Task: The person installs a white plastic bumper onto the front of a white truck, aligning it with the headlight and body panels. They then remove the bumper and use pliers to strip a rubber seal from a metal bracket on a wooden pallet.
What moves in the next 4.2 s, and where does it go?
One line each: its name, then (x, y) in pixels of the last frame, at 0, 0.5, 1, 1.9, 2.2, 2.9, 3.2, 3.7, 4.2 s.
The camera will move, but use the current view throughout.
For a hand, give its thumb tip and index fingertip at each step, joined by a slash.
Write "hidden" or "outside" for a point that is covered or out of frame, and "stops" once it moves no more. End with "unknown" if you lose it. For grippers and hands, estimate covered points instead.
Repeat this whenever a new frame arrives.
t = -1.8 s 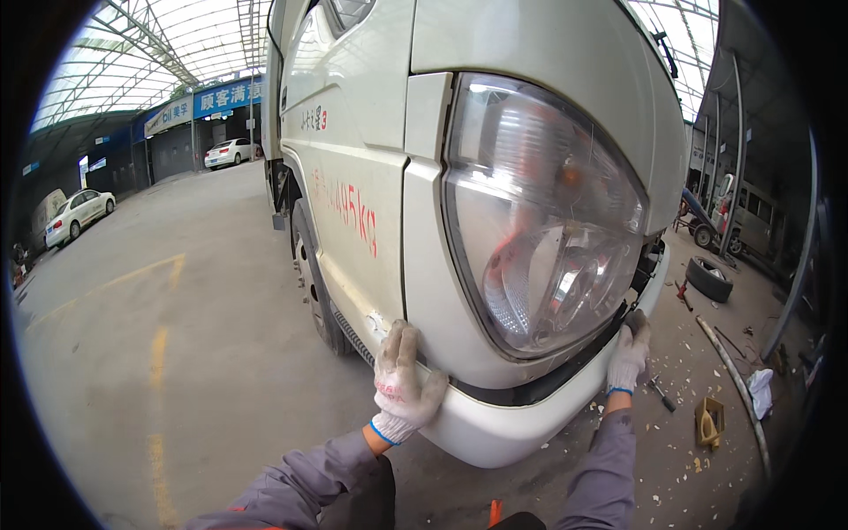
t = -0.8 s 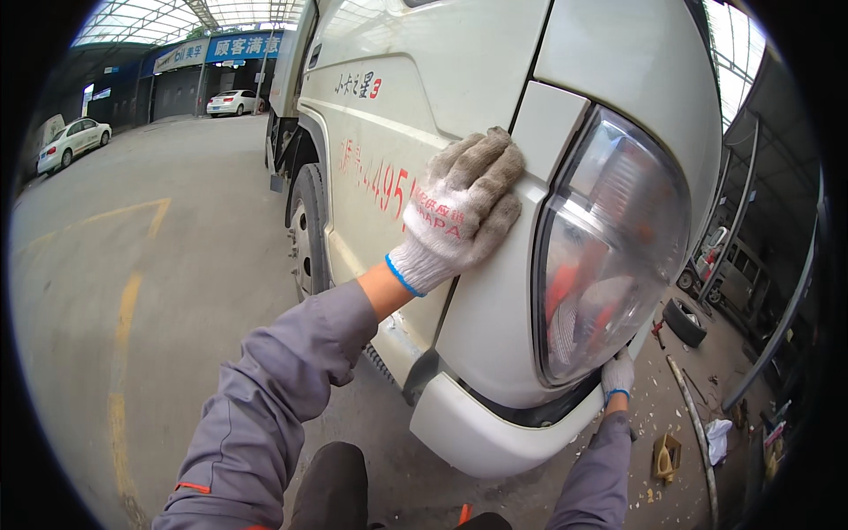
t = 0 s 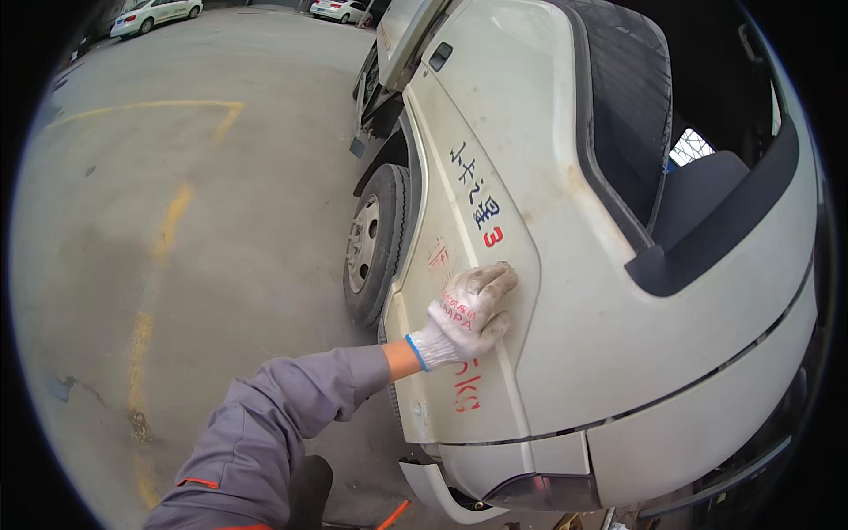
white truck cab door: (543, 172) (543, 172) (543, 172) (530, 135) (524, 110) (512, 91) (513, 89) (515, 95) (532, 102)
left hand: (500, 317)/(509, 273) (411, 151)/(407, 147) (425, 63)/(424, 74) (435, 55)/(430, 62) (411, 44)/(412, 52) (388, 31)/(391, 43) (388, 29)/(392, 42) (398, 28)/(399, 41) (405, 25)/(406, 38)
right hand: (511, 529)/(519, 527) (450, 518)/(449, 514) (343, 453)/(344, 464) (259, 382)/(254, 382) (272, 413)/(265, 412) (499, 446)/(518, 471) (535, 441)/(558, 466) (538, 426)/(563, 466) (537, 417)/(568, 453)

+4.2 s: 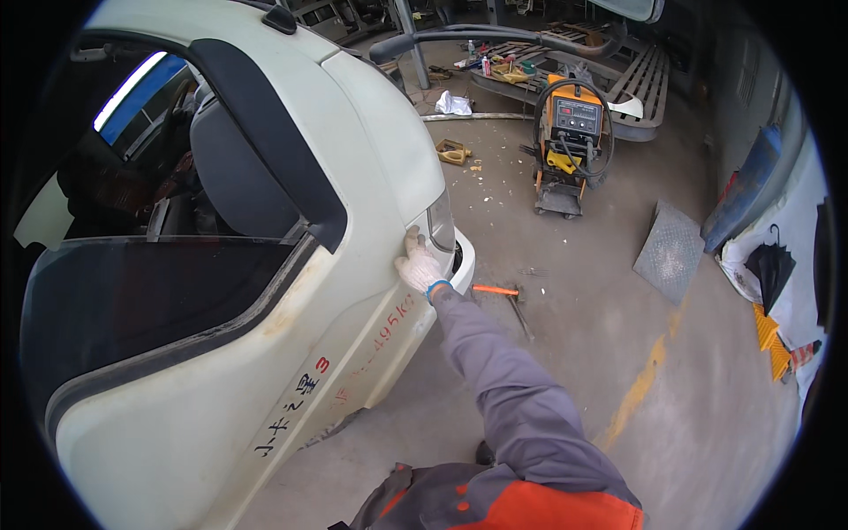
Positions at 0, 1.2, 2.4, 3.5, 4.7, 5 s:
white truck cab door: (225, 384) (217, 399) (217, 384) (222, 404) (194, 414) (192, 421)
left hand: (141, 521)/(148, 513) outside outside/(166, 522) outside outside unknown
right hand: (400, 261)/(416, 225) (398, 238)/(398, 221) (411, 250)/(417, 225) (365, 241)/(372, 223) (357, 248)/(359, 221) (356, 248)/(360, 222)

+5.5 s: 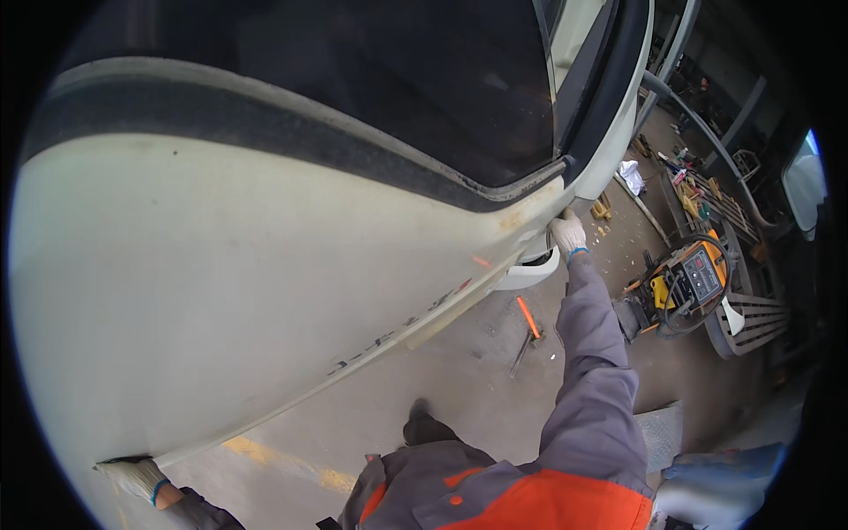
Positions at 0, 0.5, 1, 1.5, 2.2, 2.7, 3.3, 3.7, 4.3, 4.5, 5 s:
white truck cab door: (292, 238) (320, 247) (330, 196) (367, 159) (385, 166) (385, 166) (385, 166) (385, 166) (385, 166) (385, 166) hidden
left hand: (93, 459)/(94, 438) (71, 373)/(78, 357) (85, 247)/(93, 240) (142, 159)/(154, 157) (236, 230)/(234, 235) (533, 315)/(522, 306) (605, 270)/(575, 256) (608, 252)/(584, 243) (568, 242)/(534, 240) (573, 246)/(541, 241) (588, 280)/(556, 276)
right hand: (552, 220)/(557, 209) (556, 236)/(571, 220) (575, 254)/(589, 244) (586, 277)/(596, 274) (583, 279)/(594, 270) (608, 343)/(612, 324) (622, 403)/(617, 402) (642, 389)/(638, 388) (640, 360)/(632, 357) (624, 348)/(617, 345) (593, 267)/(583, 265)

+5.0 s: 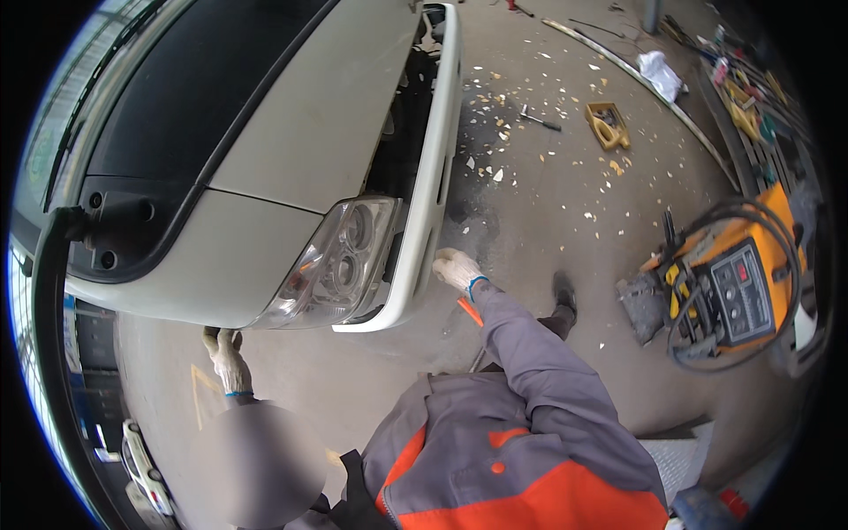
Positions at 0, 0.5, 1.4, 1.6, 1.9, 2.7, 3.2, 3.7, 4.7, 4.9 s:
curved white corner trim panel: (343, 307) (380, 289) (369, 299) (370, 301) (370, 300) (362, 314) (352, 308) (350, 312) (362, 319) (359, 320)
left hand: (221, 326)/(212, 318) (226, 349)/(228, 343) (225, 360)/(227, 352) (228, 368)/(229, 362) (235, 367)/(231, 365) (240, 360)/(229, 355) (236, 335)/(222, 332) (232, 330)/(217, 322) (250, 353)/(238, 348) (252, 362)/(238, 357)
right hand: (436, 265)/(438, 258) (408, 206)/(409, 195) (406, 213)/(407, 204) (406, 217)/(407, 206) (413, 219)/(411, 209) stops

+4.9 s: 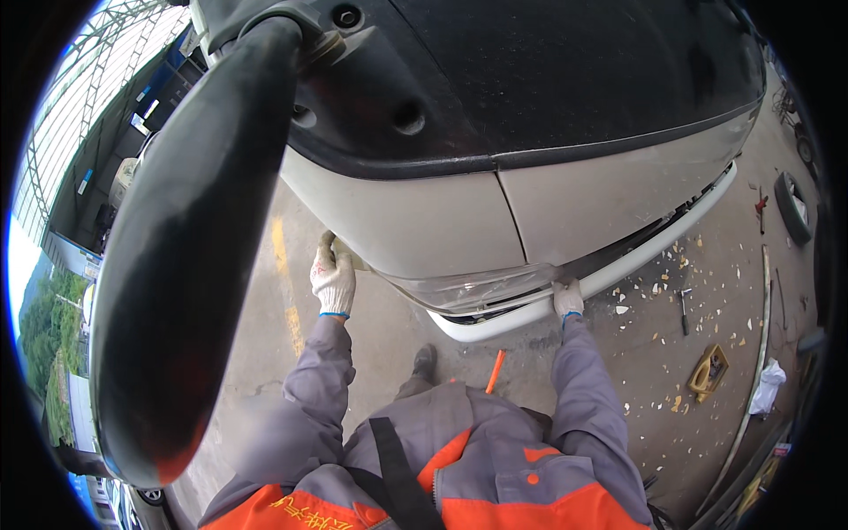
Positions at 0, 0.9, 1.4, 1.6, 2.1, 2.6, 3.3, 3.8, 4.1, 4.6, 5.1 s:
curved white corner trim panel: (444, 311) (405, 345) (412, 399) (409, 407) (403, 457) (389, 522) outside outside outside outside outside
left hand: (337, 253)/(330, 233) (282, 279)/(275, 253) (284, 310)/(281, 296) (317, 298)/(318, 286) (387, 323)/(399, 310) (407, 436)/(411, 422) (409, 435)/(412, 423) (414, 410)/(414, 403) (430, 442)/(429, 435) outside/(478, 524) outside
right hand: (556, 280)/(563, 278) (554, 322)/(569, 312) (497, 372)/(499, 368) (478, 400)/(489, 397) (451, 475)/(472, 486) outside outside outside outside outside unknown

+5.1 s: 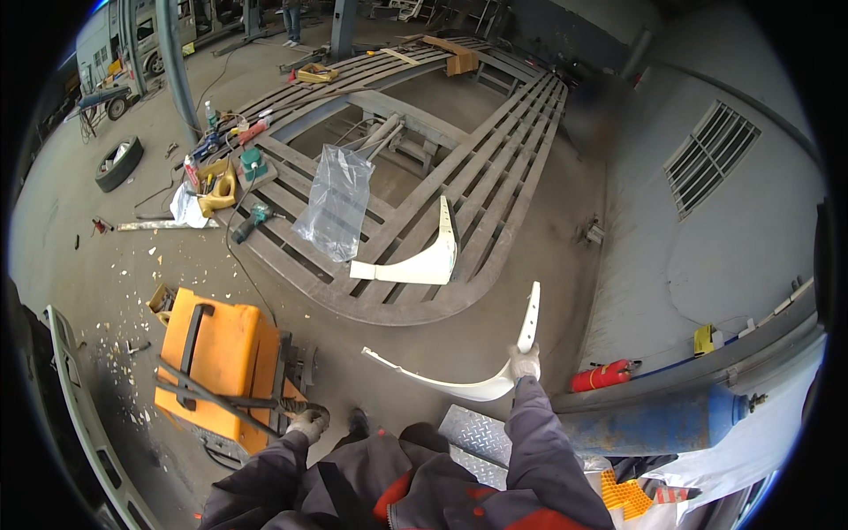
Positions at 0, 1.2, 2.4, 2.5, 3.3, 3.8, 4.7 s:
curved white corner trim panel: (486, 390) (504, 271) (454, 278) (455, 278) (457, 265) (482, 203) (482, 203)
curved white trim panel with rubber seal: (431, 266) (439, 260) (413, 268) (413, 268) (413, 237) (409, 223) (399, 227)
left hand: (322, 422)/(319, 423) (433, 267)/(421, 267) (398, 273)/(389, 283) (399, 273)/(386, 284) (395, 237)/(386, 263) (369, 222)/(366, 241) (364, 235)/(361, 259)
right hand: (510, 346)/(536, 342) (494, 245)/(506, 236) (452, 248)/(473, 250) (451, 248)/(472, 250) (464, 227)/(465, 231) (439, 219)/(431, 226) (431, 244)/(421, 220)

